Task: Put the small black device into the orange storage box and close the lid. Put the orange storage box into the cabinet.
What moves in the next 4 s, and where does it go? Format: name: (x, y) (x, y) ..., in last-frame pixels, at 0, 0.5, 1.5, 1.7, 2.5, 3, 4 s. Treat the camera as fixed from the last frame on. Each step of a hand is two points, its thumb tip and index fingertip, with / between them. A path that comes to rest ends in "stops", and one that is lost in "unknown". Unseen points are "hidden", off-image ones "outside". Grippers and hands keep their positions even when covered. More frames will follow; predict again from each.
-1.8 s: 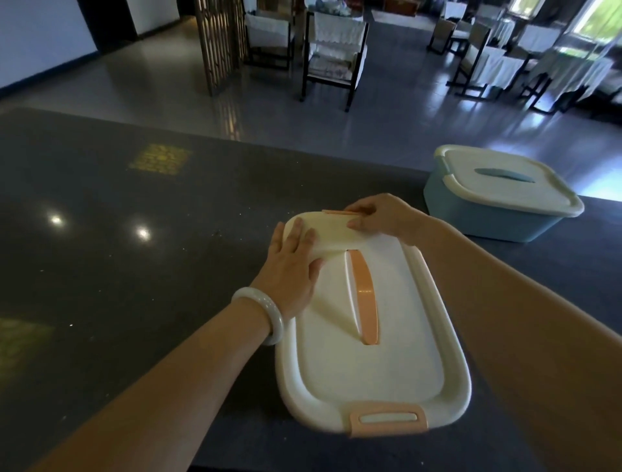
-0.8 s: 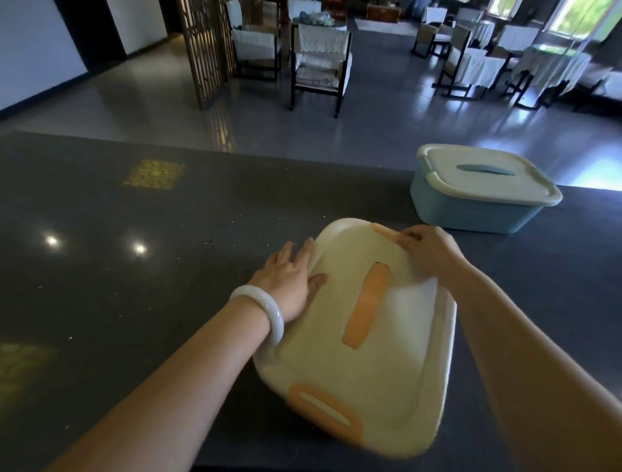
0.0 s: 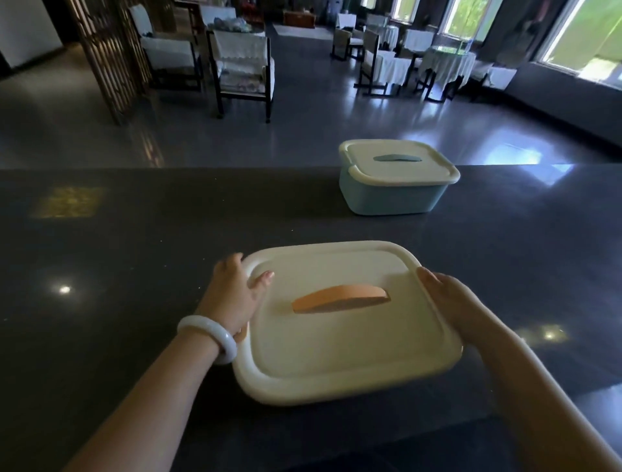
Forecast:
orange storage box with white lid: (345, 316) (360, 337) outside outside outside outside outside
left hand: (269, 270)/(243, 256) (285, 283)/(263, 307) outside outside outside outside outside
right hand: (418, 268)/(413, 291) (461, 316)/(448, 341) outside outside outside outside outside

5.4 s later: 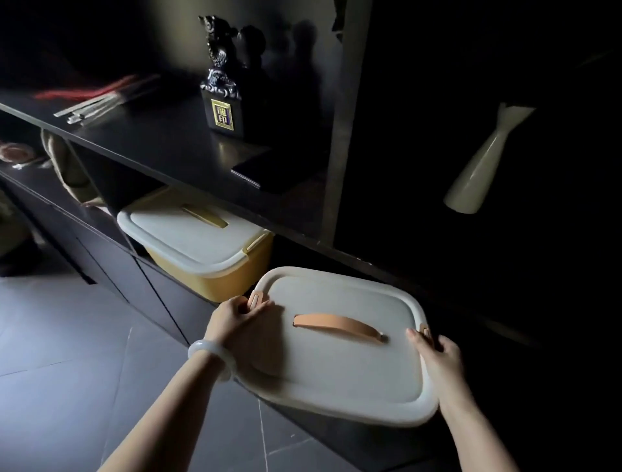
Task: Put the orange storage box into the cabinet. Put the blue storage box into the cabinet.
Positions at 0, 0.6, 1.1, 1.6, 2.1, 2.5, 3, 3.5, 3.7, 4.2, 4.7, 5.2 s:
orange storage box with white lid: (335, 343) (349, 346) (354, 342) (353, 319) (350, 311) (349, 311) (345, 311) (346, 309) (346, 308) (344, 302) (334, 285) (334, 285)
left hand: (269, 299)/(245, 318) (278, 282)/(262, 295) (267, 332)/(266, 332) (263, 300)/(268, 303) (268, 292)/(268, 300) (268, 296)/(266, 301) (267, 298)/(262, 299) (267, 297)/(265, 299) (268, 297)/(263, 300) (270, 297)/(259, 308) (370, 398)/(362, 381) outside
right hand: (408, 330)/(428, 335) (405, 335)/(433, 346) (404, 335)/(424, 350) (393, 308)/(414, 321) (391, 300)/(409, 314) (389, 300)/(406, 313) (388, 297)/(405, 309) (388, 298)/(405, 311) (388, 299)/(404, 313) (385, 320)/(395, 337) (444, 453)/(463, 467) unknown

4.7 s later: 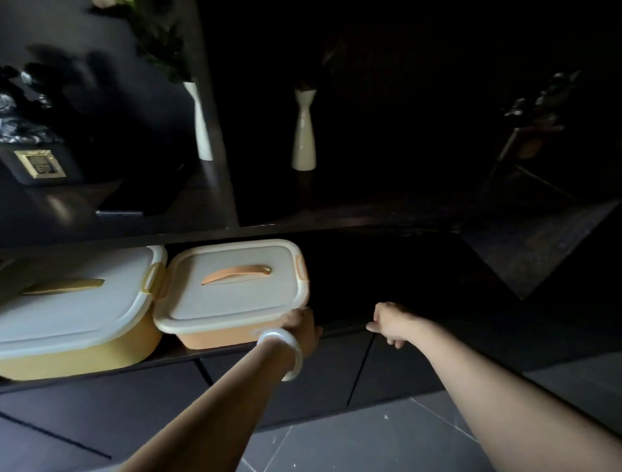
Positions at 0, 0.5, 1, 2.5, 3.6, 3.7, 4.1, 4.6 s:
left hand: (314, 324)/(303, 321) (593, 383)/(591, 367) outside outside unknown
right hand: (369, 323)/(381, 323) outside outside outside unknown

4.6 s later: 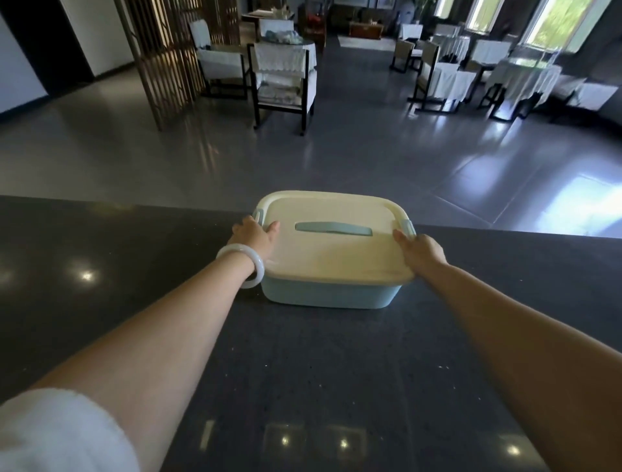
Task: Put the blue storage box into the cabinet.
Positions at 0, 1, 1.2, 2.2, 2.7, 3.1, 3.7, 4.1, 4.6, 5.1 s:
blue storage box with white lid: (333, 246) (380, 385) (417, 422) hidden hidden hidden hidden hidden hidden hidden
left hand: (276, 220)/(249, 222) (303, 384)/(269, 364) (359, 433)/(315, 397) unknown
right hand: (396, 229)/(409, 245) (509, 418)/(526, 456) outside unknown

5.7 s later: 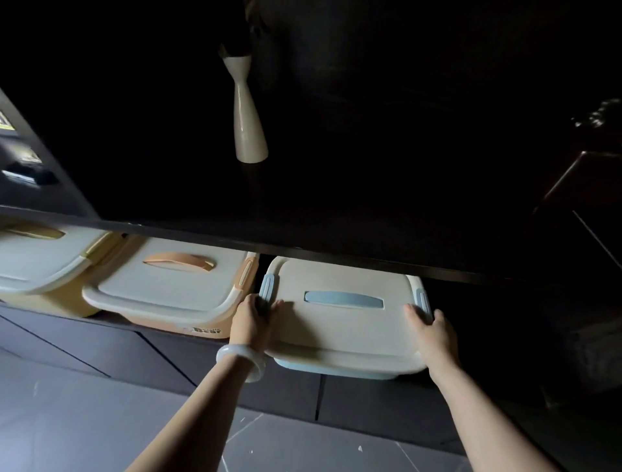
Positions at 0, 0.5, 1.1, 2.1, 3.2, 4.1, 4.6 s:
blue storage box with white lid: (343, 315) (334, 315) (331, 309) stops
left hand: (281, 300)/(265, 311) (285, 332)/(277, 327) (282, 324)/(274, 322) (293, 333)/(276, 314) (293, 333)/(275, 313) (288, 332)/(274, 324) (290, 354)/(269, 329)
right hand: (408, 305)/(434, 310) (402, 308)/(427, 314) (398, 300)/(419, 307) (396, 299)/(418, 304) (386, 317)/(412, 318) (386, 317)/(410, 318) (407, 330)/(405, 328)

